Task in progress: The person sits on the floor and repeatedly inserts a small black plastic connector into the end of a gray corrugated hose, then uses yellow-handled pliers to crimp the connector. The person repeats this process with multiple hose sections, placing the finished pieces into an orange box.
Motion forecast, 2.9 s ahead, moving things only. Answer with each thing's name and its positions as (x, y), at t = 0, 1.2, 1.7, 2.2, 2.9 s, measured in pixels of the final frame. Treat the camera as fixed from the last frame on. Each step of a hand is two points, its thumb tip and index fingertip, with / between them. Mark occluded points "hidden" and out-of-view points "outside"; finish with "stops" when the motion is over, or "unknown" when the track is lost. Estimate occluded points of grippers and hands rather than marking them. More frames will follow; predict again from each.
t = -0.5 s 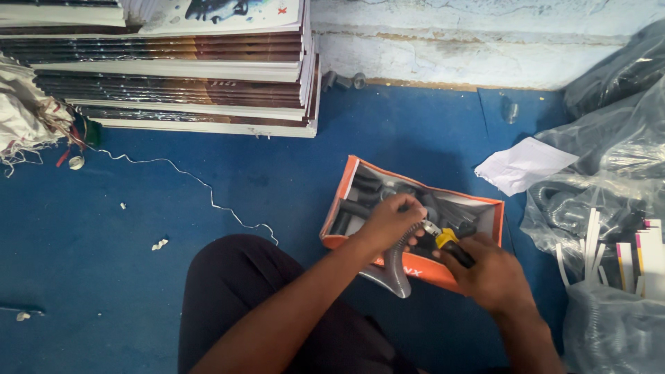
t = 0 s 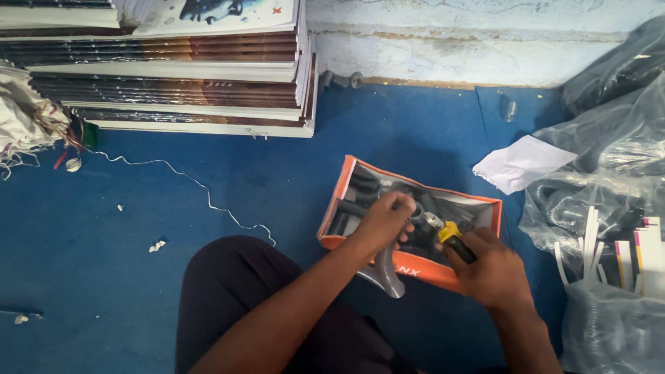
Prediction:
gray corrugated hose: (386, 261) (373, 255) (384, 253) (393, 254) (430, 240)
yellow-handled pliers: (449, 235) (504, 236) hidden hidden hidden
left hand: (412, 206)/(413, 207) (406, 191)/(403, 207) (401, 174)/(423, 208) (398, 174)/(420, 194) (447, 267)/(433, 249)
right hand: (444, 251)/(459, 242) (496, 238)/(495, 262) (491, 257)/(495, 257) (436, 245)/(443, 221) (501, 215)/(490, 229)

